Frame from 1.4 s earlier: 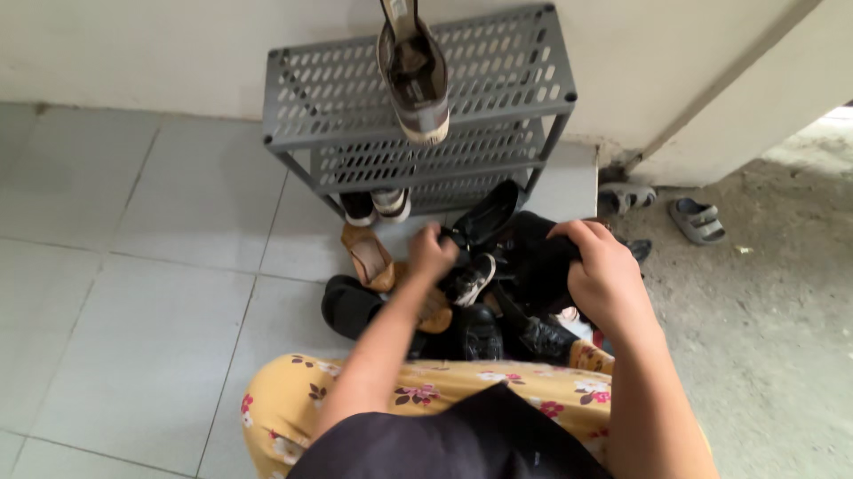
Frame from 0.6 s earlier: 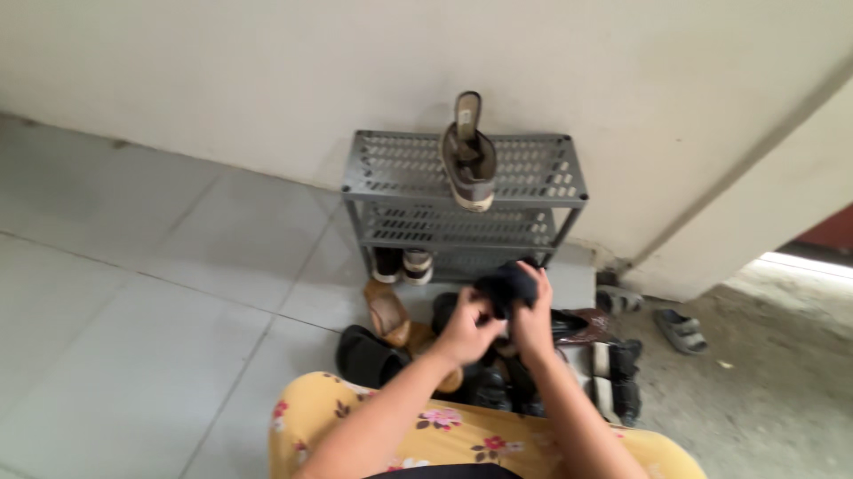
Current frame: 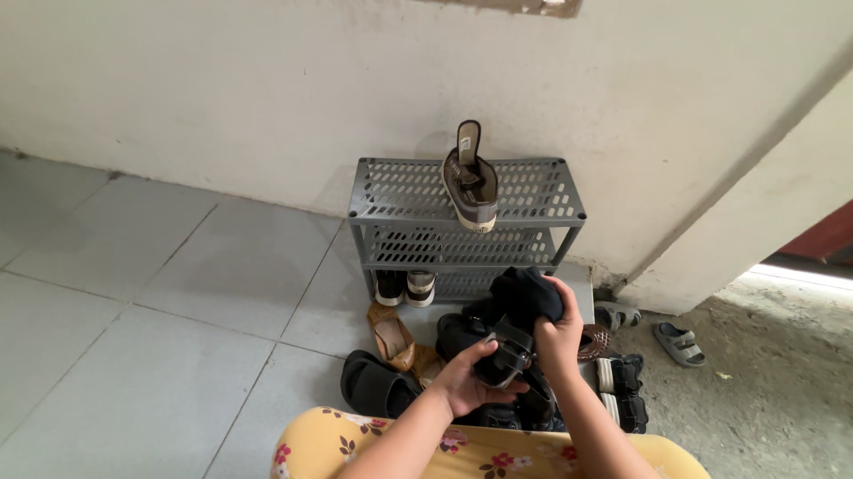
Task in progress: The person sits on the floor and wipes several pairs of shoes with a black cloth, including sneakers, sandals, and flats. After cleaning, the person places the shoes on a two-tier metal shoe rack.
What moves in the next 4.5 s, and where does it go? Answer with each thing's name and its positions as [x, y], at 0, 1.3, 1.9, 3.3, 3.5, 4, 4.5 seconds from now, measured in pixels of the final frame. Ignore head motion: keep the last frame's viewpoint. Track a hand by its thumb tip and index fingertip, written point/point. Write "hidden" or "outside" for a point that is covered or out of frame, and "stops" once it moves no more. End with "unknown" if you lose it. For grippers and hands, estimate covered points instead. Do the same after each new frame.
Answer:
black cloth: [528, 295] [475, 327] [536, 308] [485, 320] [499, 316] [492, 313] [536, 304]
small black strapped shoe: [505, 354] hidden [488, 339] [438, 302] [447, 305] [470, 322] [495, 339]
left hand: [494, 341]/[516, 341] [487, 349]/[485, 314] [452, 315]/[487, 301] [445, 309]/[424, 294] [434, 303]/[438, 288] [457, 316]/[479, 316] [462, 317]/[499, 327]
right hand: [542, 312]/[546, 279] [481, 353]/[463, 326] [552, 310]/[543, 289] [477, 347]/[483, 319] [506, 334]/[508, 308] [486, 346]/[470, 310] [547, 297]/[550, 281]

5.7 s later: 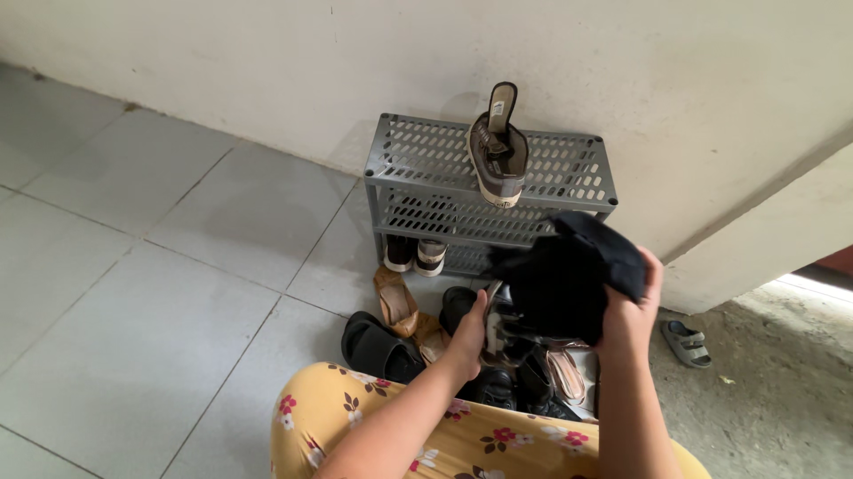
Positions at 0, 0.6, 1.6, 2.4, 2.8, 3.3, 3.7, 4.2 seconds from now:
black cloth: [570, 277] [607, 266] [605, 272] [492, 306] [603, 275] [536, 294] [557, 297] [615, 320]
small black strapped shoe: [505, 330] [520, 320] [492, 298] [453, 278] [493, 302] [507, 320] [497, 308] [498, 249]
left hand: [479, 295]/[503, 306] [481, 293]/[526, 309] [463, 273]/[511, 286] [427, 269]/[446, 265] [463, 270]/[481, 271] [494, 295]/[512, 285] [467, 278]/[497, 286] [510, 259]/[481, 234]
right hand: [590, 276]/[614, 250] [610, 268]/[632, 259] [621, 274]/[641, 262] [513, 312]/[510, 291] [601, 302]/[602, 279] [539, 318]/[537, 299] [578, 302]/[570, 291] [648, 314]/[640, 298]

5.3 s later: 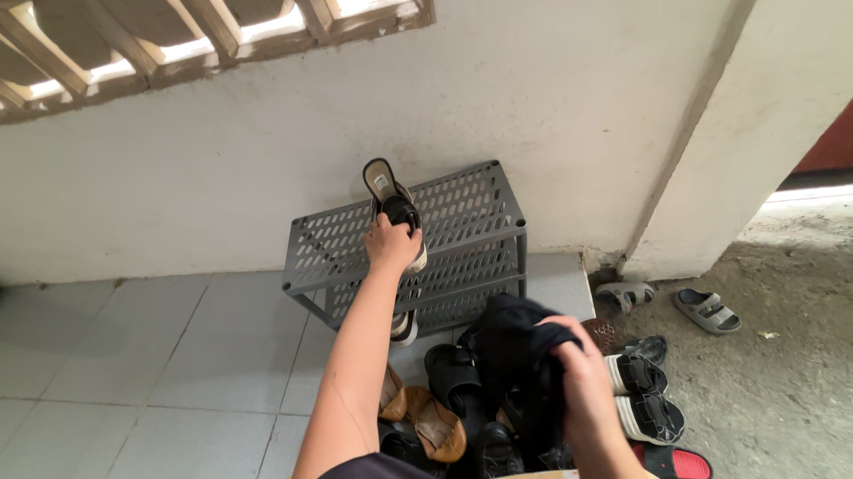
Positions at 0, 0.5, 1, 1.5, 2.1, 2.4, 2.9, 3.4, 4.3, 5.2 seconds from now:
black cloth: [520, 353] [562, 347] [561, 338] [557, 345] [551, 350] [544, 350] [545, 348] [508, 362] [497, 325] [521, 343]
small black strapped shoe: [399, 216] [403, 225] [403, 225] [403, 225] [403, 225] [403, 225] [403, 225] [409, 244] [451, 358] [459, 371]
brown sneaker with white sole: [399, 224] [399, 224] [399, 224] [399, 224] [399, 224] [399, 224] [401, 232] [411, 251] [455, 356] [464, 358]
left hand: [417, 231]/[408, 231] [446, 243]/[448, 236] [452, 259]/[450, 239] [450, 259]/[452, 244] [436, 234]/[437, 235] [381, 226]/[383, 224] [384, 234]/[363, 231] [401, 260]/[384, 246] [430, 370]/[426, 344] [431, 373]/[426, 371]
right hand: [554, 341]/[541, 326] [596, 331]/[582, 312] [592, 328]/[579, 309] [586, 333]/[573, 315] [581, 334]/[568, 316] [569, 333]/[558, 317] [570, 330]/[558, 316] [545, 323]/[523, 322] [490, 349]/[493, 336] [510, 350]/[510, 339]

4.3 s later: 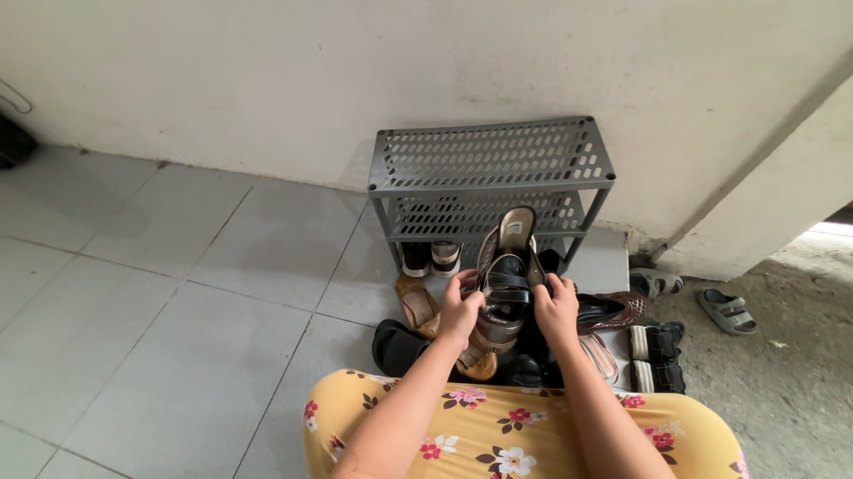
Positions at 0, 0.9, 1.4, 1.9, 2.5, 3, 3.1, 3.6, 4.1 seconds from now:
black cloth: [549, 266] [577, 281] [578, 278] [569, 274] [508, 276] hidden hidden hidden hidden
small black strapped shoe: [505, 286] [523, 291] [524, 290] hidden hidden hidden hidden [456, 314] [444, 289]
brown sneaker with white sole: [507, 286] [527, 282] [533, 277] [515, 269] [468, 272] [438, 297] [448, 294] [443, 294] [435, 270]
left hand: [482, 294]/[479, 273] [494, 290]/[490, 287] [507, 278]/[502, 279] [549, 337]/[548, 302] [474, 288]/[464, 286] [446, 298]/[426, 307] [454, 296]/[432, 302] [394, 263]/[389, 259] [420, 272]/[422, 269]
right hand: [539, 286]/[542, 276] [566, 285]/[567, 276] [562, 286]/[567, 277] [563, 293]/[565, 283] [490, 301]/[499, 287] [466, 312]/[477, 304] [468, 309]/[455, 320] [466, 306]/[455, 312] [454, 284]/[446, 287]

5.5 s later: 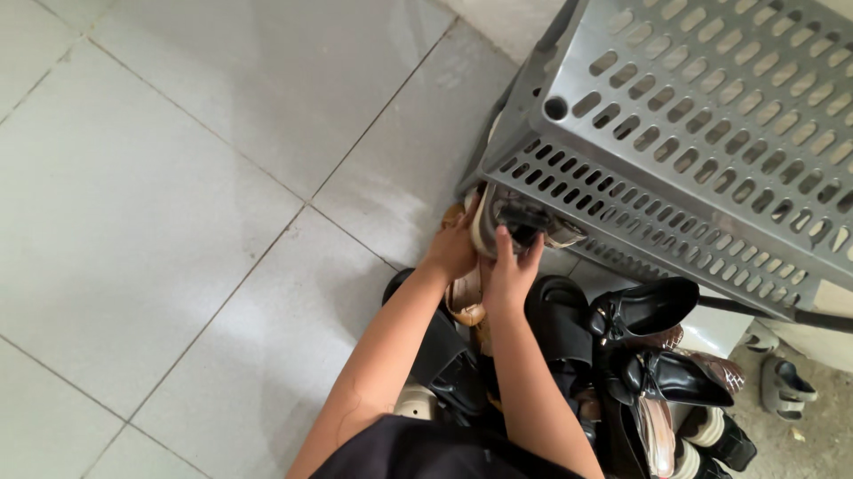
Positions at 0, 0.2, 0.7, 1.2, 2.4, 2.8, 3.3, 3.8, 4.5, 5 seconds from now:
black cloth: hidden hidden hidden hidden hidden hidden hidden [531, 418] outside outside
brown sneaker with white sole: [504, 224] [513, 216] [505, 208] [520, 211] [526, 203] [525, 196] [573, 334] stops
left hand: [473, 244]/[479, 194] [477, 250]/[483, 202] [499, 255]/[485, 198] [519, 236]/[483, 182] [520, 213]/[511, 181] [522, 204]/[512, 175] [484, 217]/[460, 182] [481, 241]/[466, 188] [446, 298]/[448, 276] [527, 410]/[516, 369]
right hand: [502, 234]/[532, 224] [508, 221]/[538, 215] [513, 232]/[539, 239] [562, 247]/[596, 244] [554, 211]/[587, 210] [555, 209]/[577, 198] [555, 235]/[563, 219] [558, 364]/[610, 347] [676, 474]/[682, 447] outside

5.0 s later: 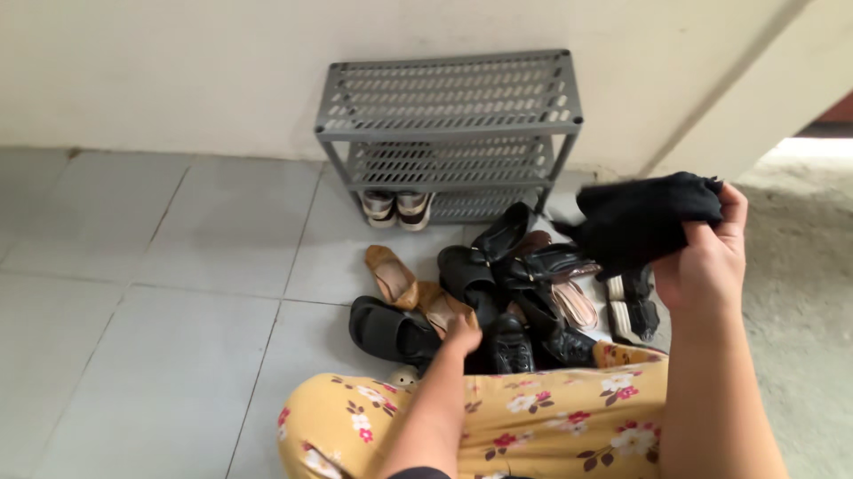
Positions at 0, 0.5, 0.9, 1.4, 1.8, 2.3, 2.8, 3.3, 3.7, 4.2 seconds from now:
black cloth: [640, 220] [664, 224] [580, 224] [573, 237] [555, 245] [566, 228] [495, 240] [580, 227] [680, 257] [578, 236]
tan flat shoe with bow: [446, 311] [427, 302] [464, 259] [527, 220] [501, 243] [445, 246] [467, 235] [624, 249] [570, 237] [518, 250]
left hand: [481, 328]/[462, 310] [453, 299]/[447, 311] [466, 234]/[467, 236] [523, 326]/[520, 315] [480, 284]/[473, 257] [442, 300]/[432, 250] [458, 303]/[450, 243] [571, 286]/[594, 251] [562, 277]/[559, 234] [497, 293]/[513, 245]
right hand: [687, 198]/[715, 177] [708, 209]/[735, 187] [619, 209]/[634, 180] [534, 225]/[527, 220] [518, 237]/[520, 221] [569, 207]/[600, 181] [463, 270]/[470, 231] [575, 252]/[578, 239] [714, 240]/[733, 233] [564, 204]/[585, 183]

